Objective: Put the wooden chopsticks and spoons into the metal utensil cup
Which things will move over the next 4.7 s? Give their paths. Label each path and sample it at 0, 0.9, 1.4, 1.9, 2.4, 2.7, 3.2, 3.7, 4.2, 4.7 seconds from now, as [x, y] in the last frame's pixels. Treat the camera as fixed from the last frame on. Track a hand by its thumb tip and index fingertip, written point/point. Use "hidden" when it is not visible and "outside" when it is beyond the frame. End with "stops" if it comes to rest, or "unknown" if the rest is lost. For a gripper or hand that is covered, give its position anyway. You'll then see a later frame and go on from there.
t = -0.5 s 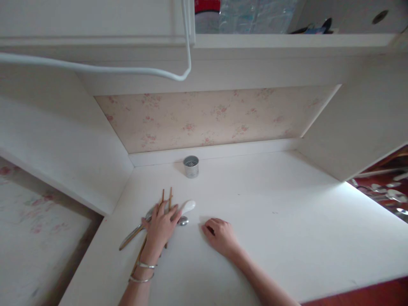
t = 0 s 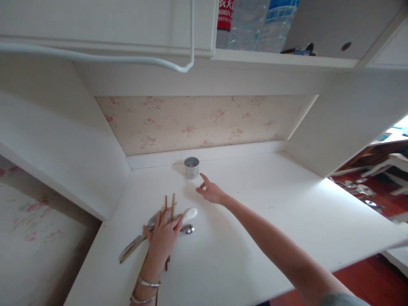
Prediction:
metal utensil cup: [192, 167] [217, 194] stops
wooden chopstick: hidden hidden hidden [154, 243] [154, 243] [154, 243] [154, 241] [154, 240] [154, 217] [187, 189]
wooden chopstick: [166, 212] [172, 225] stops
wooden chopstick: [147, 235] [157, 227] stops
metal tablespoon: [138, 239] [148, 228] stops
left hand: [180, 221]/[183, 216] [175, 216]/[177, 213] [174, 208]/[177, 205] [220, 223]/[219, 231] [220, 224]/[218, 233] [219, 224]/[218, 233] [191, 218]/[190, 225] [156, 235]/[154, 242] [155, 218]/[152, 220] [192, 193]/[191, 194]
right hand: [197, 189]/[200, 174] [223, 199]/[220, 196] [228, 205]/[223, 194] [222, 221]/[225, 232] [221, 222]/[223, 232] [221, 223]/[224, 233] [222, 223]/[226, 233] [222, 223]/[225, 233] [228, 210]/[228, 208] [212, 206]/[218, 190]

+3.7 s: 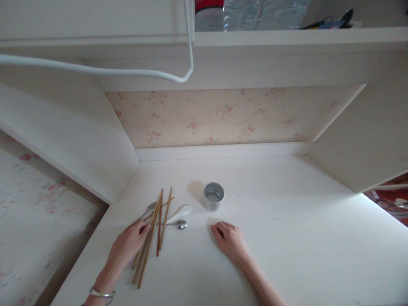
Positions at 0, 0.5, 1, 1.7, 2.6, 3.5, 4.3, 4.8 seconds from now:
metal utensil cup: [213, 196] [213, 196] [212, 198] [212, 204] stops
wooden chopstick: [147, 229] [146, 210] [173, 189] [211, 183] [211, 186] [212, 187] [211, 186] [208, 186]
left hand: [150, 225]/[149, 231] [147, 210]/[146, 212] [178, 194]/[180, 194] [211, 185]/[212, 186] [211, 190]/[210, 185] [212, 186]/[213, 185] [209, 187]/[210, 185] [219, 212]/[207, 194]
right hand: [214, 226]/[217, 236] [222, 214]/[223, 212] [206, 207]/[215, 191] [205, 214]/[214, 195] [206, 215]/[214, 196] stops

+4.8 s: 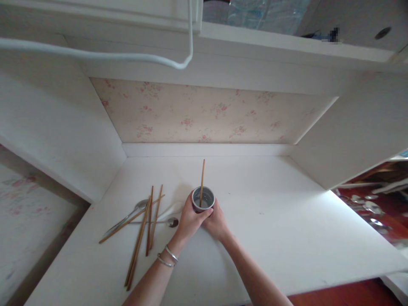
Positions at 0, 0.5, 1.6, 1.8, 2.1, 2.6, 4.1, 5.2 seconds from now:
wooden chopstick: [140, 242] [140, 242] [162, 206] [207, 182] [216, 176] [207, 185] stops
wooden chopstick: [137, 241] [137, 241] [137, 241] [137, 241] [137, 241] [137, 241] [137, 241] [169, 173]
right hand: [199, 213]/[204, 193] [155, 236]/[153, 237] [162, 212]/[168, 186] [201, 187]/[212, 170] [215, 176]/[214, 176] [207, 188]/[203, 188] [196, 215]/[206, 191] [196, 217]/[205, 194]

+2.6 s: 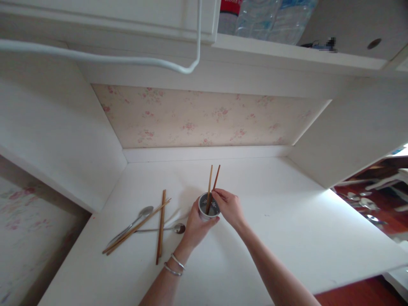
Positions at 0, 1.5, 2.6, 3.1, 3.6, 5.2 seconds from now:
wooden chopstick: [137, 228] [137, 228] [176, 179] [207, 183] [211, 187] [212, 189]
left hand: [218, 217]/[208, 196] [179, 218]/[177, 207] [178, 189]/[177, 188] [208, 189]/[208, 189] [212, 189]/[212, 190] [216, 200]/[212, 185]
right hand: [214, 192]/[210, 193] [204, 221]/[212, 195] stops

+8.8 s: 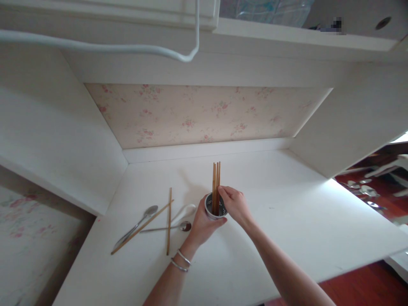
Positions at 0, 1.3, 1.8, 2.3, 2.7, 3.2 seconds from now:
wooden chopstick: [169, 222] [170, 222] [178, 204] [205, 170] [216, 185] [219, 190]
left hand: [226, 219]/[214, 194] [174, 211]/[169, 218] [179, 194]/[178, 202] [202, 168]/[201, 167] [214, 185]/[214, 186] [217, 192]/[217, 194]
right hand: [220, 186]/[215, 191] [214, 223]/[215, 198] stops

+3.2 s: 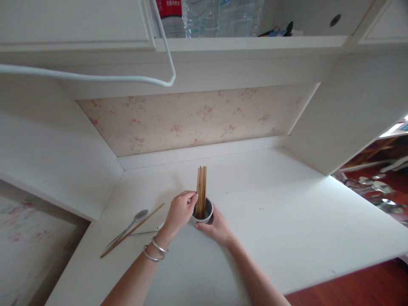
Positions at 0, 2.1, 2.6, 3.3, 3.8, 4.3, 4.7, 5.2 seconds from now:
wooden chopstick: [133, 230] [125, 231] [127, 221] [214, 170] [205, 195] stops
left hand: [198, 194]/[200, 197] [210, 227]/[199, 202] [209, 228]/[198, 202] [208, 228]/[199, 203] [208, 228]/[199, 202] [209, 227]/[199, 201] [209, 226]/[202, 204] [189, 231]/[188, 213]
right hand: [197, 226]/[202, 199] [143, 226]/[142, 226] [146, 216]/[142, 214] [213, 169]/[222, 156] [204, 190]/[205, 193] [202, 193]/[204, 193] [195, 228]/[207, 197] [195, 227]/[202, 202]

